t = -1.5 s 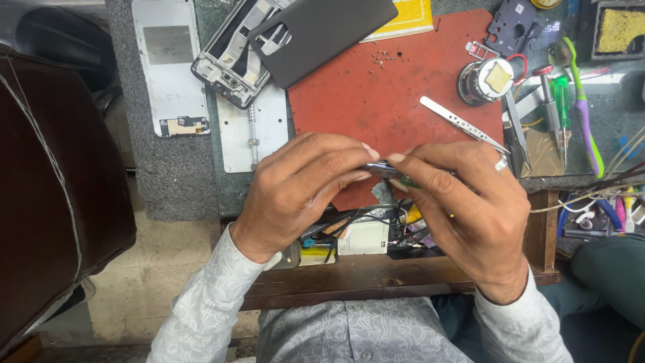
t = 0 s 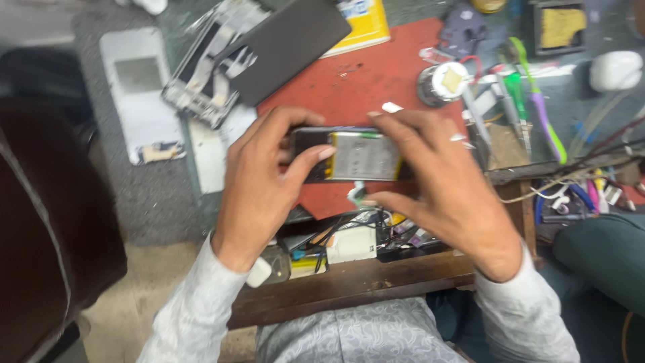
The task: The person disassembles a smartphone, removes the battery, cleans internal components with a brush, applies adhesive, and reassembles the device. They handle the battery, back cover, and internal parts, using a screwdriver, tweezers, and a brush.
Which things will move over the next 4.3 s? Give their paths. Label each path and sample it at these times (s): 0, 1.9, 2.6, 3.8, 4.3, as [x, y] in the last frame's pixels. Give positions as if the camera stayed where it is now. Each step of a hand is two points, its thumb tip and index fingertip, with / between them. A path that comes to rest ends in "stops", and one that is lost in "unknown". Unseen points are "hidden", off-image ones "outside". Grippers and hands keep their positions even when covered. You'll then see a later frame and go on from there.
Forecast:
black plastic device with cord: hidden [323, 251] hidden [334, 232] [329, 230]
left hand: [331, 149]/[318, 123] [282, 231]/[271, 220] [285, 238]/[279, 229] [305, 241]/[307, 224] [302, 248]/[305, 236]

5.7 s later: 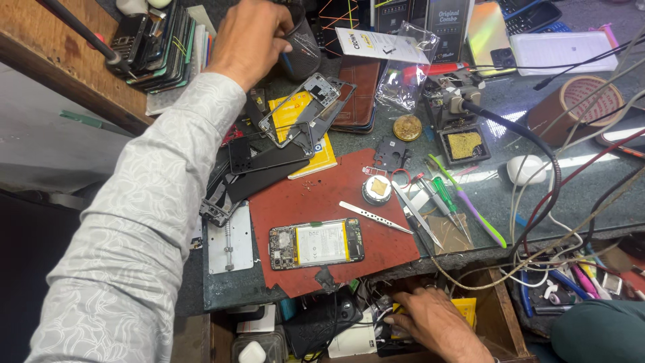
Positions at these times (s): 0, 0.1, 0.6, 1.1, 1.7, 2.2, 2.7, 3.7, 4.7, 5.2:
black pen holder cup: [297, 48] [297, 48] [285, 55] [258, 93] hidden hidden hidden hidden hidden hidden
left hand: [286, 46]/[285, 27] [286, 52]/[287, 35] [274, 60]/[274, 37] [234, 251]/[231, 235] [201, 291]/[192, 297] [206, 281]/[203, 273] [231, 279]/[228, 270] [277, 272]/[259, 238] [291, 275]/[271, 243] [273, 265]/[268, 245]
right hand: [391, 320]/[393, 296] [391, 321]/[393, 295] [388, 317]/[390, 297] [382, 307]/[385, 298] [345, 264]/[341, 249] [307, 288]/[299, 256] [311, 288]/[302, 255] [311, 288]/[305, 257] unknown

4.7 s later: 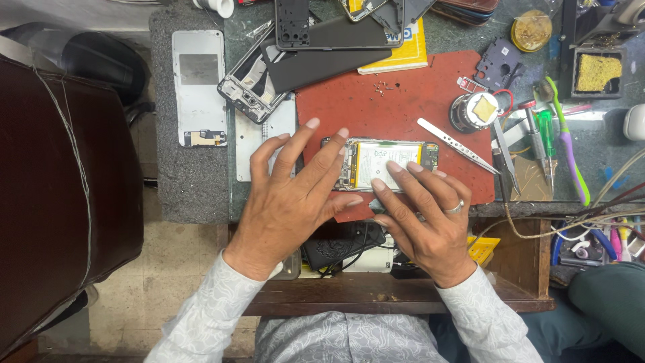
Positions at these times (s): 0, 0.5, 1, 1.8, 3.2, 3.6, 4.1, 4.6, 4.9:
opened smartphone with exposed battery: [381, 165] [381, 164] [380, 164] [379, 171] [379, 171] [381, 170] [393, 177] [389, 196] [383, 197]
yellow and blue glue tube: hidden hidden hidden [225, 37] [431, 209] [448, 166] [464, 182] [472, 183] [449, 186]
left hand: [359, 202]/[336, 159] [339, 187]/[334, 161] [338, 186]/[335, 157] [230, 66]/[218, 14] [373, 232]/[361, 176] [371, 192]/[341, 131] [376, 196]/[361, 148] [363, 201]/[357, 186] [362, 202]/[353, 189]

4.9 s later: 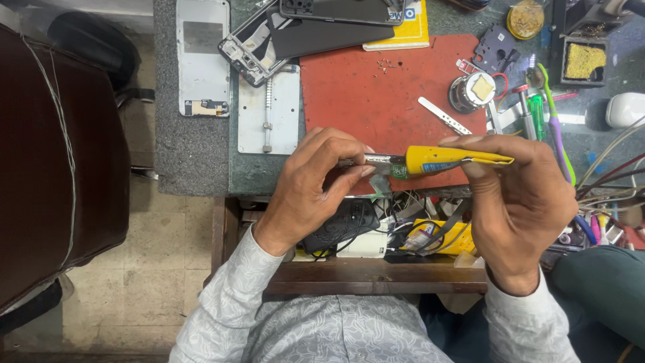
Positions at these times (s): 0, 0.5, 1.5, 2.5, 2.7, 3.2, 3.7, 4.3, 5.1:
opened smartphone with exposed battery: [388, 164] [382, 164] [382, 165] [390, 164] [387, 161] [377, 154] [377, 144] [371, 139] [364, 144]
yellow and blue glue tube: [448, 159] [432, 152] [436, 156] [412, 98] [405, 98] [410, 92] stops
left hand: [366, 171]/[359, 155] [366, 170]/[358, 155] [367, 171]/[356, 158] [368, 170]/[349, 136] [369, 166]/[355, 138] [367, 157]/[356, 134] [365, 146]/[341, 93] [359, 143]/[336, 89] [355, 143]/[346, 107]
right hand: [470, 158]/[481, 143] [451, 144]/[451, 135] [454, 142]/[454, 137] [428, 80]/[420, 63] [426, 110]/[429, 81] [390, 151]/[397, 132] [384, 140]/[390, 101] [375, 137]/[379, 102] [374, 137]/[370, 109]

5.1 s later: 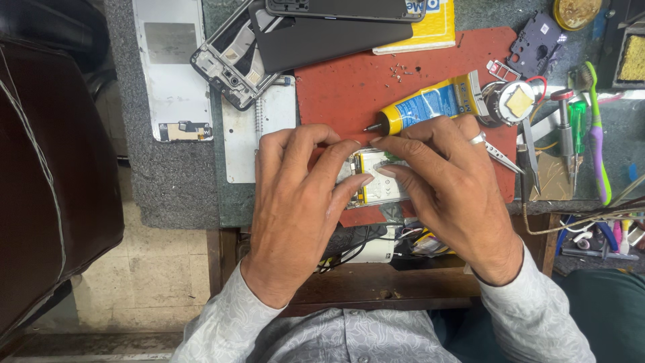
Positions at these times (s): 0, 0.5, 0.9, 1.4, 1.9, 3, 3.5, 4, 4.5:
opened smartphone with exposed battery: [375, 177] [375, 177] [375, 177] [375, 177] [375, 178] [387, 182] stops
yellow and blue glue tube: [428, 106] [428, 106] [428, 106] [428, 106] [428, 106] [412, 125] [557, 63] [566, 60] [566, 60]
black phone mid-frame: [345, 6] [345, 6] [345, 6] [345, 6] [345, 6] [345, 6] [345, 6] [373, 14] [394, 202]
left hand: [364, 183]/[353, 141] [366, 184]/[355, 142] [367, 185]/[359, 143] [364, 183]/[343, 145] [363, 183]/[345, 143] [332, 208]/[308, 212] [308, 147]/[327, 127] [346, 39]/[353, 33] [400, 270]/[413, 245]
right hand: [387, 171]/[382, 141] [388, 172]/[379, 145] [392, 170]/[377, 143] [387, 171]/[378, 142] [390, 170]/[379, 143] [439, 148]/[412, 111] [528, 97]/[559, 55] [568, 104]/[619, 51] [443, 255]/[457, 173]

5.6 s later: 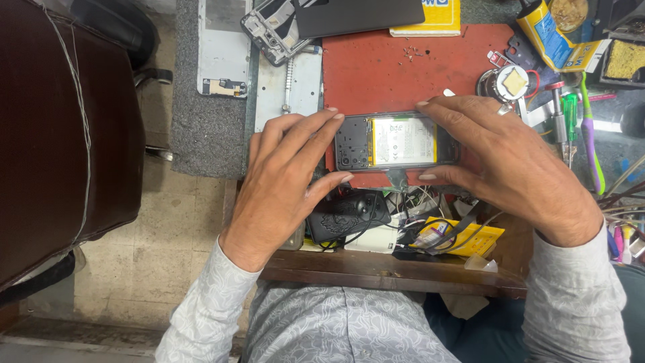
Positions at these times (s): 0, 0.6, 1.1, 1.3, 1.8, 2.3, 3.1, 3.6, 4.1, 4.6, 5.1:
opened smartphone with exposed battery: [396, 141] [396, 141] [397, 141] [397, 141] [396, 142] [394, 142] [395, 136] [401, 129] [411, 130] stops
black phone mid-frame: [393, 141] [393, 140] [396, 140] [396, 139] [396, 140] [391, 141] [391, 137] [398, 128] [411, 128] stops
left hand: [348, 185]/[338, 116] [350, 180]/[342, 117] [351, 178]/[345, 115] [353, 180]/[350, 112] [356, 177]/[354, 112] [357, 180]/[351, 111] [353, 168]/[353, 98] [325, 141]/[325, 112] [349, 143]/[355, 129] [355, 142]/[360, 129] [356, 142]/[363, 127]
right hand: [424, 183]/[426, 106] [422, 180]/[424, 108] [423, 177]/[427, 111] [422, 178]/[424, 110] [419, 175]/[424, 111] [401, 174]/[390, 109] [384, 171]/[386, 99] [388, 163]/[403, 91] [399, 149]/[406, 84] [375, 96]/[369, 107] [378, 96]/[370, 104]

